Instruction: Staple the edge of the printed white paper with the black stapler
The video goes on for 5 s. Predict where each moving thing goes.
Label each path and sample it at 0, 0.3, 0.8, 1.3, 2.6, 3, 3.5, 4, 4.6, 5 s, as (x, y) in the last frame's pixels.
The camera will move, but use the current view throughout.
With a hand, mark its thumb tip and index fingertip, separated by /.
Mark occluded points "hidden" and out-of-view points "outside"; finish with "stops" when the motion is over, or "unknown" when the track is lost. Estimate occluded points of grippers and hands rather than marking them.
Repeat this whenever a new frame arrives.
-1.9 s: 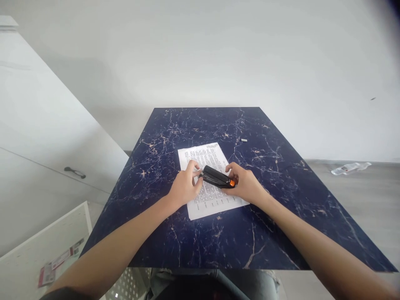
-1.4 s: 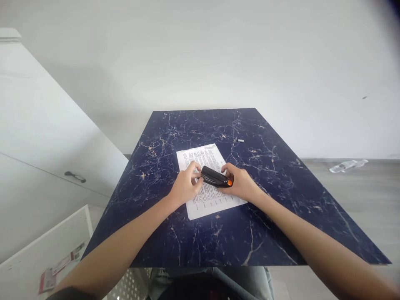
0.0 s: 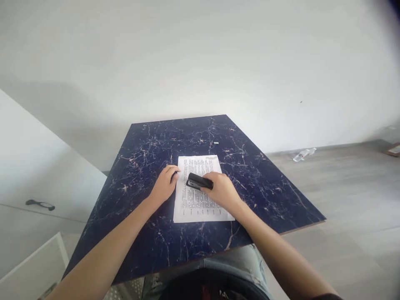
black stapler with orange button: (201, 182) (231, 180) (242, 178) (242, 178) (242, 178) (242, 178) (242, 178) (242, 178) (236, 178) (176, 186)
printed white paper: (201, 188) (230, 185) (241, 182) (241, 182) (241, 182) (241, 182) (241, 182) (241, 182) (238, 184) (182, 195)
left hand: (177, 173)/(182, 172) (178, 173)/(181, 174) (179, 175)/(167, 183) (174, 187)/(158, 187) (174, 187)/(158, 186) (174, 187)/(159, 186) (174, 186)/(159, 186) (176, 187)/(160, 186) (187, 211)/(167, 206) outside
right hand: (204, 187)/(204, 185) (232, 184)/(232, 179) (258, 164)/(256, 157) (258, 154)/(272, 163) (258, 153)/(271, 162) (257, 154)/(271, 163) (255, 155)/(269, 164) (259, 151)/(264, 164) (228, 181)/(224, 176) (170, 193)/(167, 189)

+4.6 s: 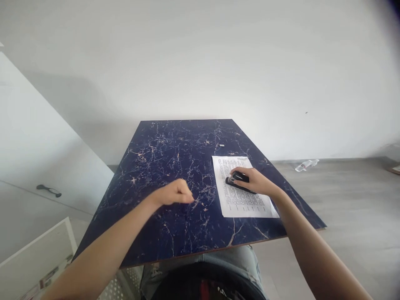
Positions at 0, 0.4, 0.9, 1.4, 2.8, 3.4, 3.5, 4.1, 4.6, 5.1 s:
black stapler with orange button: (240, 181) (183, 183) (151, 185) (160, 190) (160, 190) (155, 187) (159, 187) (185, 184) (185, 185) (188, 183)
printed white paper: (242, 186) (188, 192) (158, 195) (159, 194) (159, 194) (159, 193) (163, 193) (189, 189) (189, 189) (192, 187)
small strip of silver staples: (222, 144) (222, 144) (222, 144) (221, 146) (155, 153) stops
left hand: (196, 205)/(177, 199) outside outside outside/(211, 298) (202, 296)/(210, 294) outside/(210, 297) outside/(208, 296) outside/(207, 289) stops
right hand: (234, 182)/(229, 177) (178, 188)/(175, 185) (145, 192)/(145, 179) (222, 148)/(220, 145) (157, 153)/(157, 157) (156, 192)/(157, 189) (162, 191)/(162, 189) (187, 188)/(187, 186) (188, 189)/(187, 185) (191, 187)/(190, 184)

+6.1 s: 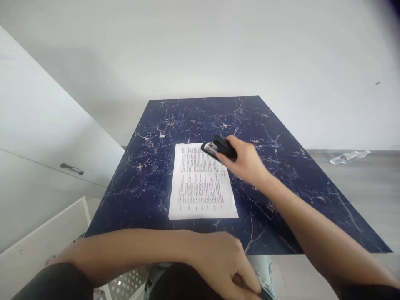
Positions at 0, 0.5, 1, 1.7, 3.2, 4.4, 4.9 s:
black stapler with orange button: (220, 148) (253, 153) (247, 160) (247, 161) (249, 161) (246, 164) (244, 174)
printed white paper: (202, 180) (201, 178) (200, 179) hidden (198, 190) (196, 166) (194, 165)
left hand: outside/(230, 285) (214, 174)/(211, 166) (219, 182)/(216, 162) unknown
right hand: (220, 156)/(222, 150) (249, 157)/(254, 155) (246, 161)/(247, 158) (246, 162)/(247, 159) (247, 161)/(249, 159) (248, 165)/(245, 162) (243, 174)/(239, 171)

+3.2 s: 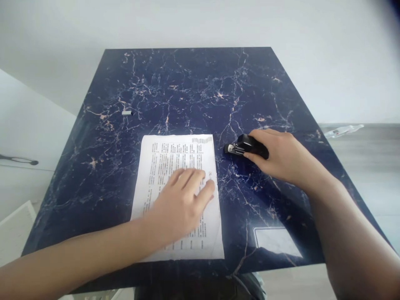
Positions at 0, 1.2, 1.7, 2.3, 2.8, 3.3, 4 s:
black stapler with orange button: (248, 147) (244, 153) (239, 167) (235, 171) (228, 171) stops
printed white paper: (178, 193) (174, 160) (171, 158) stops
left hand: (208, 199)/(210, 184) (209, 196)/(212, 190) (203, 189)/(211, 182) (205, 196)/(217, 182) (207, 199)/(216, 186) stops
right hand: (248, 151)/(251, 147) (248, 158)/(245, 154) (241, 172)/(235, 168) (228, 181)/(226, 170) (230, 151)/(226, 163) (228, 152)/(229, 168) (225, 153)/(230, 168)

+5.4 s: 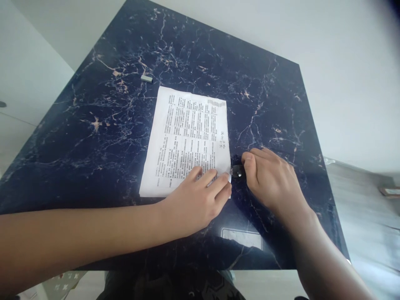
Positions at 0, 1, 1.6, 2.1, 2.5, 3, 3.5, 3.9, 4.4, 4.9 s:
black stapler with orange button: (240, 171) (243, 171) (250, 173) (257, 168) (262, 169) (269, 156) (240, 147) (224, 151) stops
printed white paper: (188, 142) (191, 144) (194, 144) (196, 144) (198, 146) (209, 147) (229, 158) (249, 168) stops
left hand: (218, 198)/(227, 185) (218, 197)/(228, 184) (217, 196)/(228, 183) (221, 198)/(232, 177) (221, 199)/(231, 178) (226, 207)/(234, 187) (233, 223)/(242, 208) (236, 210)/(249, 210) (195, 119)/(208, 120) (184, 110)/(200, 110)
right hand: (248, 156)/(250, 173) (248, 155)/(250, 173) (259, 153)/(252, 172) (269, 148)/(268, 168) (268, 159)/(269, 170) (266, 162)/(275, 161) (239, 155)/(246, 151) (227, 158)/(227, 144) (267, 148)/(259, 145) (250, 153)/(235, 145)

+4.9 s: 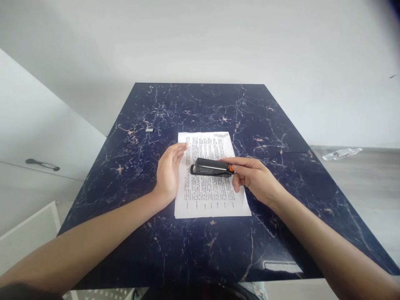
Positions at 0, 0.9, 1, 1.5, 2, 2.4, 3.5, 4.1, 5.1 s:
black stapler with orange button: (212, 167) (212, 168) (213, 169) (220, 171) (225, 156) (208, 168) stops
small strip of silver staples: hidden hidden hidden hidden hidden hidden (246, 147) (258, 130) (257, 131)
left hand: (174, 148)/(186, 145) (173, 149)/(185, 147) (173, 149)/(185, 147) (181, 148)/(198, 148) (172, 155)/(175, 169) (202, 209)/(215, 207) (184, 164)/(185, 169) (145, 137)/(148, 130) (176, 154)/(181, 156)
right hand: (230, 166)/(220, 162) (220, 175)/(218, 165) (221, 174)/(219, 166) (231, 183)/(221, 188) (233, 163)/(232, 155) (212, 174)/(212, 165) (250, 148)/(251, 145) (268, 138)/(270, 131) (250, 149)/(246, 146)

